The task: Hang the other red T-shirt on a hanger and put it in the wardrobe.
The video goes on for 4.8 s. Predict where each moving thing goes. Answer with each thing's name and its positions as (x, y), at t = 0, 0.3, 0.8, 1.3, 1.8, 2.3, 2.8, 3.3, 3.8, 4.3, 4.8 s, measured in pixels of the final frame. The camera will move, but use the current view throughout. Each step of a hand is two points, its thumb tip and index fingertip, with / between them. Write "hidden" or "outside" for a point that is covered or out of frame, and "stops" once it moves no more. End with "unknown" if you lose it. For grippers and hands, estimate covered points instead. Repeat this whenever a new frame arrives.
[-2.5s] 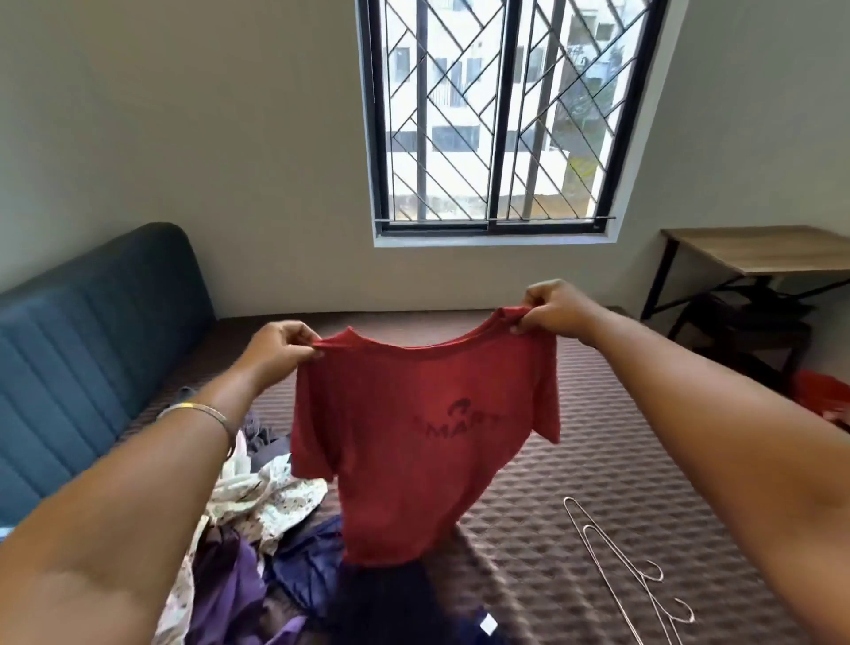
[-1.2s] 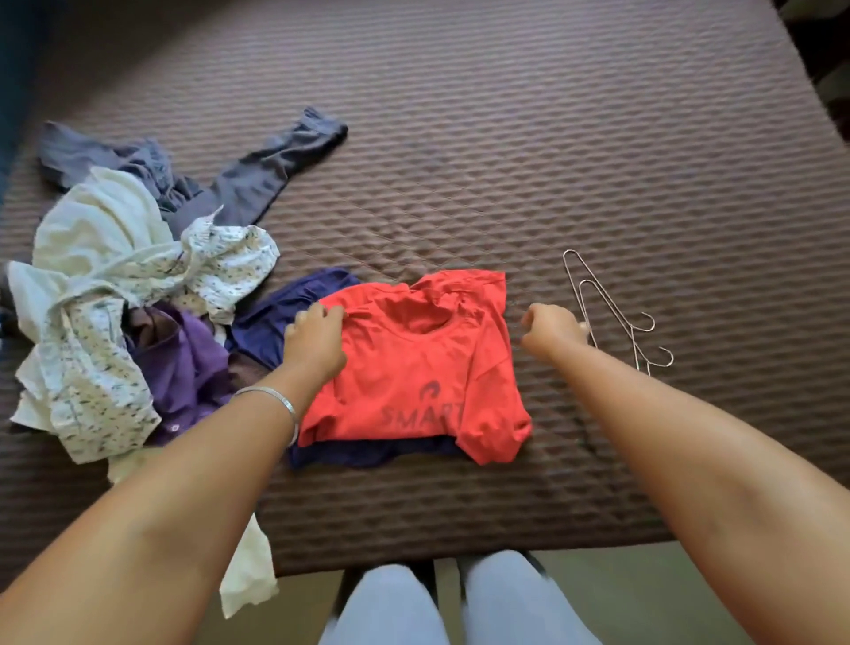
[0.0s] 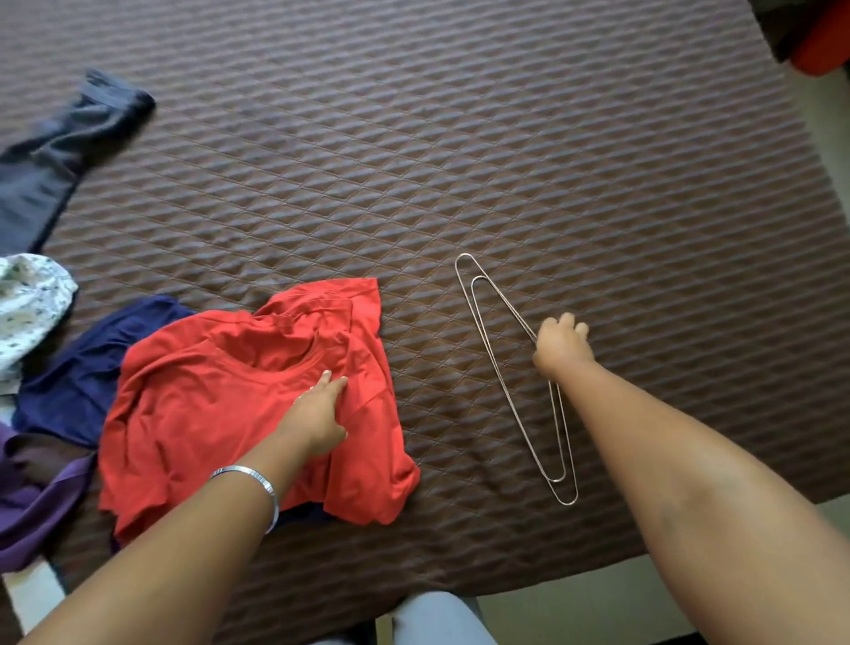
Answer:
red SMART T-shirt: (259, 406) (259, 406) (259, 406) (259, 406) (252, 427) (228, 453) (234, 454) (216, 444) (230, 415) (210, 404) (185, 380)
metal wire hanger: (518, 356) (487, 339) (227, 243) (219, 223) (186, 228) (112, 227) (62, 239) (151, 375) (180, 400) (116, 377) outside
left hand: (341, 433)/(343, 373) (292, 443)/(289, 388) (203, 410)/(208, 370) (204, 353)/(208, 331) (161, 396)/(157, 393) (59, 454)/(64, 445) (16, 499)/(33, 488) outside outside outside outside
right hand: (545, 342)/(553, 323) (493, 319)/(500, 301) (258, 237)/(263, 234) (255, 241)/(246, 246) (226, 253)/(209, 251) (164, 272)/(128, 268) (103, 299)/(72, 296) (189, 386)/(182, 375) (193, 394)/(191, 371) (135, 386)/(129, 351) outside

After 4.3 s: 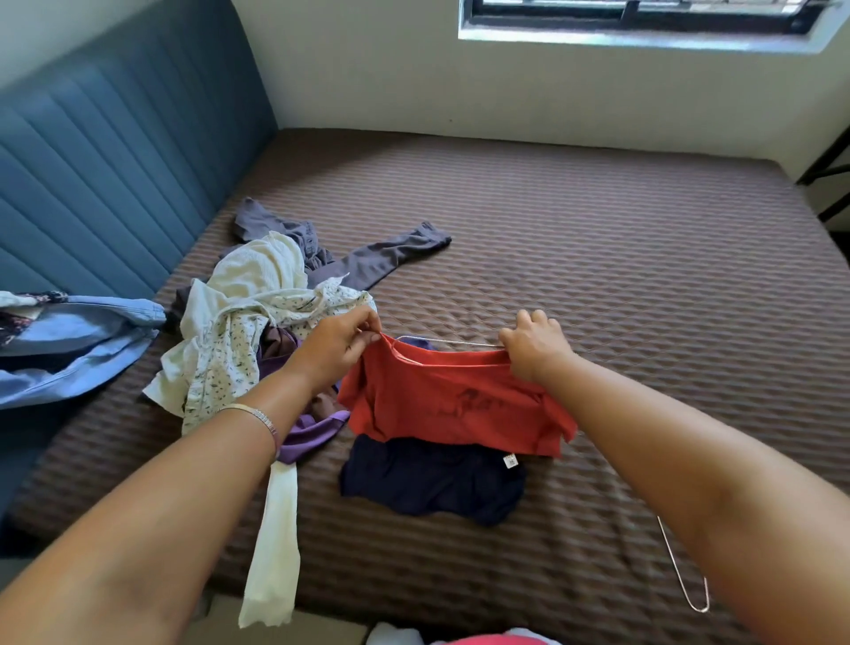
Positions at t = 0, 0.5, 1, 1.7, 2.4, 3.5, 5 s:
red SMART T-shirt: (454, 402) (449, 381) (451, 343) (462, 336) (470, 359) (470, 359) (480, 362)
metal wire hanger: (485, 348) (469, 324) (488, 281) (491, 260) (481, 247) (627, 323) (491, 368)
left hand: (372, 337)/(375, 334) (374, 307)/(376, 302) (349, 267)/(354, 264) (384, 245)/(388, 242) (369, 266)/(380, 278) (530, 388)/(523, 369) (477, 352)/(486, 316)
right hand: (516, 349)/(505, 337) (492, 322)/(483, 305) (520, 288)/(512, 271) (523, 255)/(512, 246) (518, 243)/(508, 237) (624, 345)/(630, 343) (473, 406)/(476, 394)

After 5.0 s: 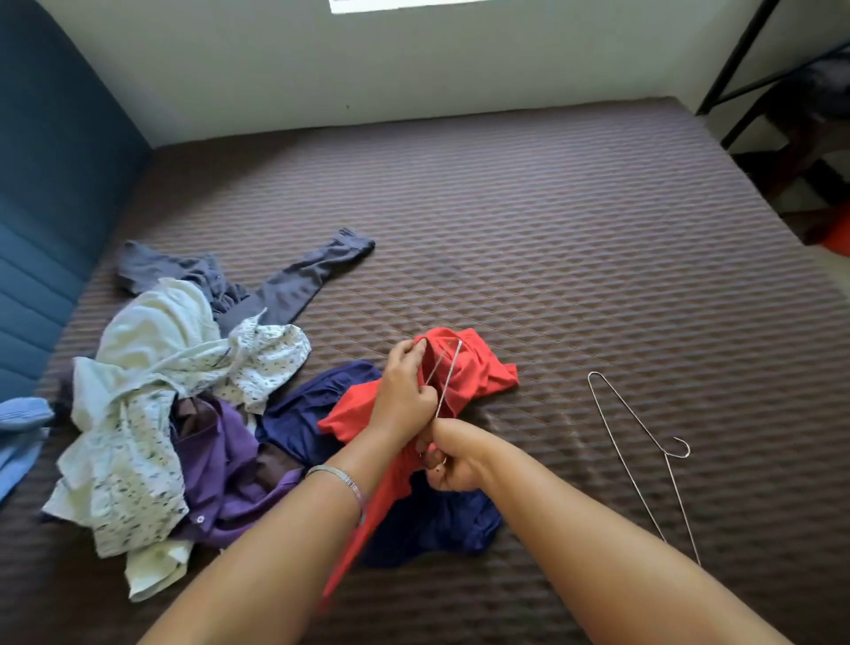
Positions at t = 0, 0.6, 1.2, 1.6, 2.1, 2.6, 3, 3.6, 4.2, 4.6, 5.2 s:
red SMART T-shirt: (425, 392) (484, 424) (523, 301) (448, 311) (354, 317) (328, 412) (367, 404) (208, 509) outside hidden hidden
metal wire hanger: (436, 406) (460, 296) (573, 194) (456, 181) (409, 74) (359, 47) (326, 69) outside hidden hidden hidden
left hand: (417, 389)/(419, 343) (468, 332)/(466, 307) (301, 196)/(307, 188) (251, 146)/(287, 163) outside/(158, 58) outside outside unknown
right hand: (425, 454)/(424, 444) (519, 290)/(486, 294) (631, 199)/(632, 186) (489, 156)/(479, 148) outside outside outside (54, 26)/(35, 48) unknown

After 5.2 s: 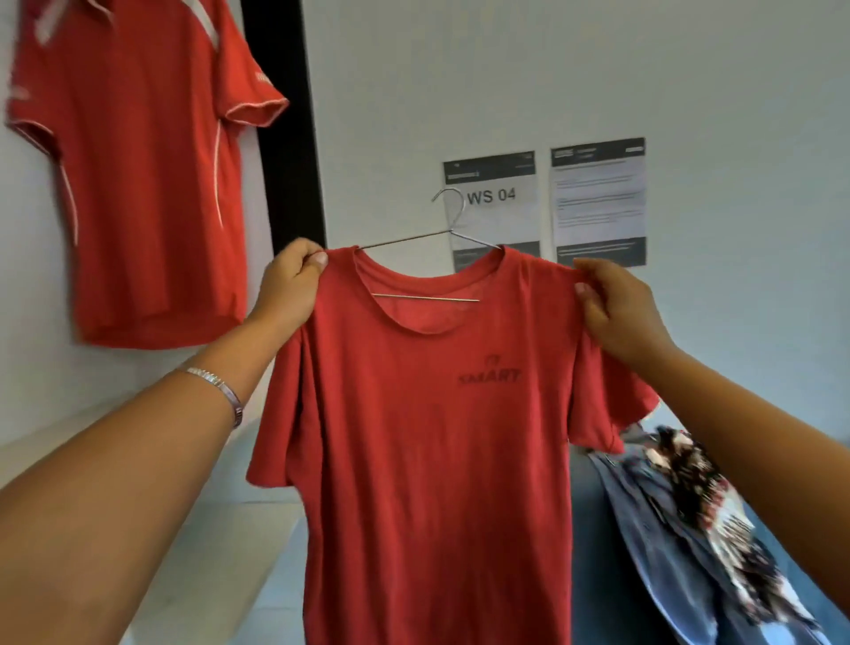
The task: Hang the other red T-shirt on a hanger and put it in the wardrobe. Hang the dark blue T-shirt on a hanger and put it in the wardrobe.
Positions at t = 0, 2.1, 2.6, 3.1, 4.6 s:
red SMART T-shirt: (438, 446) (175, 168) hidden hidden hidden
metal wire hanger: (441, 255) outside hidden hidden hidden
left hand: (318, 254)/(327, 260) (3, 97)/outside unknown
right hand: (579, 287)/(575, 265) outside unknown

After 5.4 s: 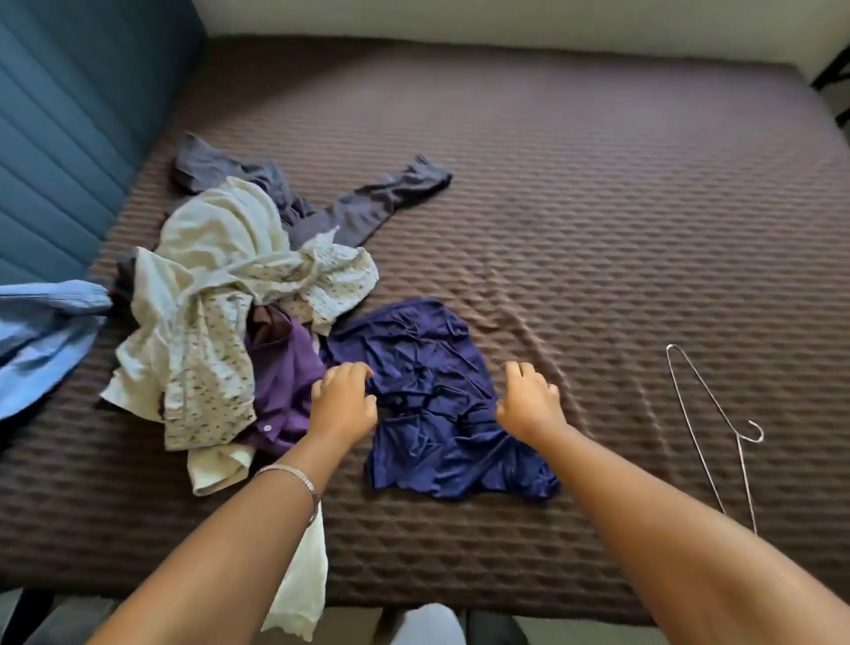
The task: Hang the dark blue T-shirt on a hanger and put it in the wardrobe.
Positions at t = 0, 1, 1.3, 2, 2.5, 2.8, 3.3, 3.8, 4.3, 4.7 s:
dark blue T-shirt: (432, 406) (491, 365) (471, 190) (718, 125) (626, 195) (629, 151) (621, 210) (641, 202) (596, 261) (523, 321)
left hand: (369, 392)/(367, 370) (505, 308)/(529, 306) (440, 47)/(493, 65) outside outside outside outside outside outside (415, 315)/(420, 305)
right hand: (500, 397)/(506, 368) (553, 375)/(559, 347) (792, 94)/(811, 80) unknown

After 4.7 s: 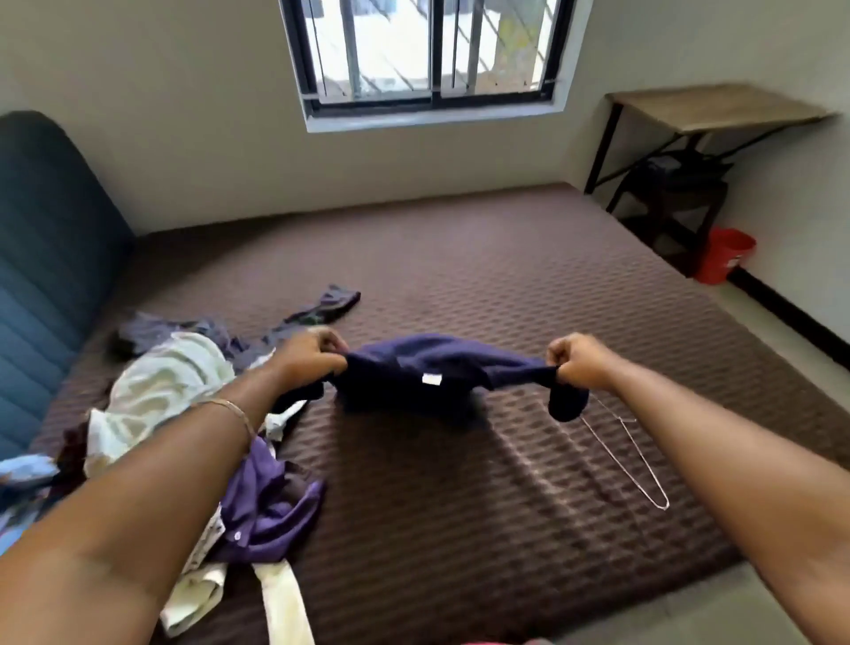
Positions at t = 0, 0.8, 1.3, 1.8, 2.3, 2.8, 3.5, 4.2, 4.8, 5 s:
dark blue T-shirt: (425, 372) (462, 505) (462, 505) (462, 505) (462, 505) (462, 505) (471, 515) (434, 475) (408, 394) (418, 371)
metal wire hanger: (627, 452) (627, 452) (627, 452) (604, 442) (487, 333) (435, 349) (452, 366) (447, 396) (411, 322) (391, 280)
left hand: (340, 369)/(342, 363) (396, 407)/(389, 387) (476, 449)/(470, 425) (469, 462)/(457, 443) (422, 438)/(411, 423) (418, 430)/(413, 415) (444, 436)/(443, 435) (385, 394)/(395, 393) (334, 319)/(347, 312) (331, 279)/(340, 274)
right hand: (567, 378)/(557, 375) (570, 403)/(563, 396) (610, 426)/(612, 401) (619, 425)/(615, 415) (510, 340)/(503, 332) (461, 350)/(452, 350) (474, 373)/(468, 370) (475, 383)/(459, 383) (443, 315)/(427, 315) (409, 262)/(388, 260)

